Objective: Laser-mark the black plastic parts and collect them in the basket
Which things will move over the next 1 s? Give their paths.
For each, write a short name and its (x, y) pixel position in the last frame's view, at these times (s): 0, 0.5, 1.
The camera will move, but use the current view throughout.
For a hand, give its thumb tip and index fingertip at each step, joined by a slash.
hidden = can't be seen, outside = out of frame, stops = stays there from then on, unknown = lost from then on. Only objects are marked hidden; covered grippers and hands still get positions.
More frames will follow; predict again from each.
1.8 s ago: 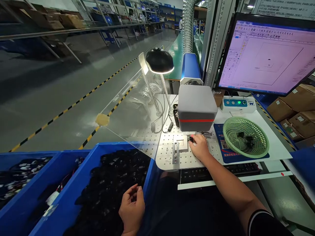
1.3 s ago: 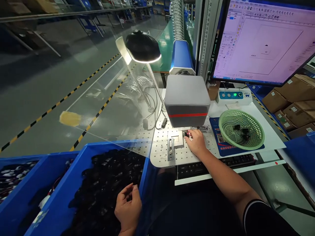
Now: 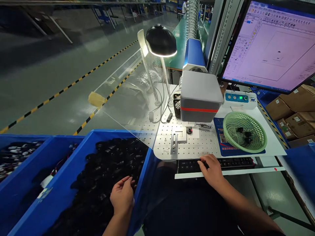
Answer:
right hand: (201, 161)/(199, 160) (203, 169)/(200, 167) (204, 173)/(198, 169)

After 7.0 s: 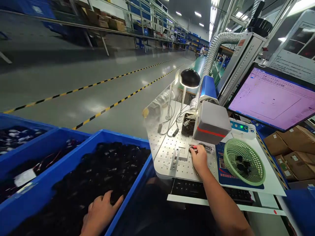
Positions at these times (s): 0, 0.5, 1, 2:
right hand: (192, 149)/(192, 149) (191, 151)/(193, 150) (191, 151)/(193, 150) (196, 201)/(195, 194)

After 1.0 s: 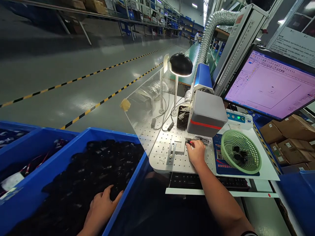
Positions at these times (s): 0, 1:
right hand: (188, 144)/(189, 144) (195, 193)/(192, 186)

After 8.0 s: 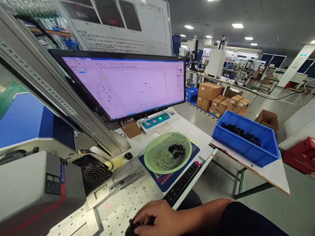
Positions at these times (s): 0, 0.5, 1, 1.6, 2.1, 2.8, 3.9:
small black plastic part: (132, 229) (136, 200) (104, 211) (98, 212) (100, 209) (96, 211) (96, 211)
right hand: outside/(133, 228) (142, 202)/(140, 198) (114, 205)/(110, 206) (107, 210)/(108, 205) (107, 209)/(110, 207) (124, 223)/(122, 219) outside

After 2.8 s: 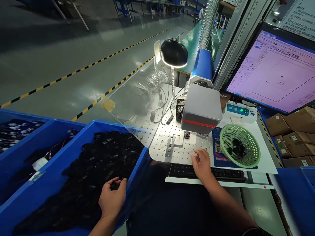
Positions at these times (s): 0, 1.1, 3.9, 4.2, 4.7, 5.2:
small black plastic part: (187, 135) (187, 135) (200, 141) (230, 145) hidden hidden
small black plastic part: hidden hidden hidden hidden (167, 180) (185, 146)
handful of black plastic parts: (115, 186) (115, 185) hidden (119, 178) (155, 179) (129, 177)
right hand: (193, 156)/(193, 152) (194, 177)/(190, 174) (202, 142)/(203, 142) (228, 144)/(233, 141) (167, 185)/(163, 181) (185, 149)/(184, 148)

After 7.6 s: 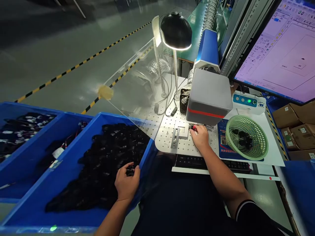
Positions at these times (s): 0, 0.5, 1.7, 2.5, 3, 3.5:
right hand: (191, 130)/(192, 127) (192, 130)/(193, 127) (191, 130)/(193, 126) (192, 130)/(192, 128) (200, 150)/(199, 145) (199, 173)/(196, 166)

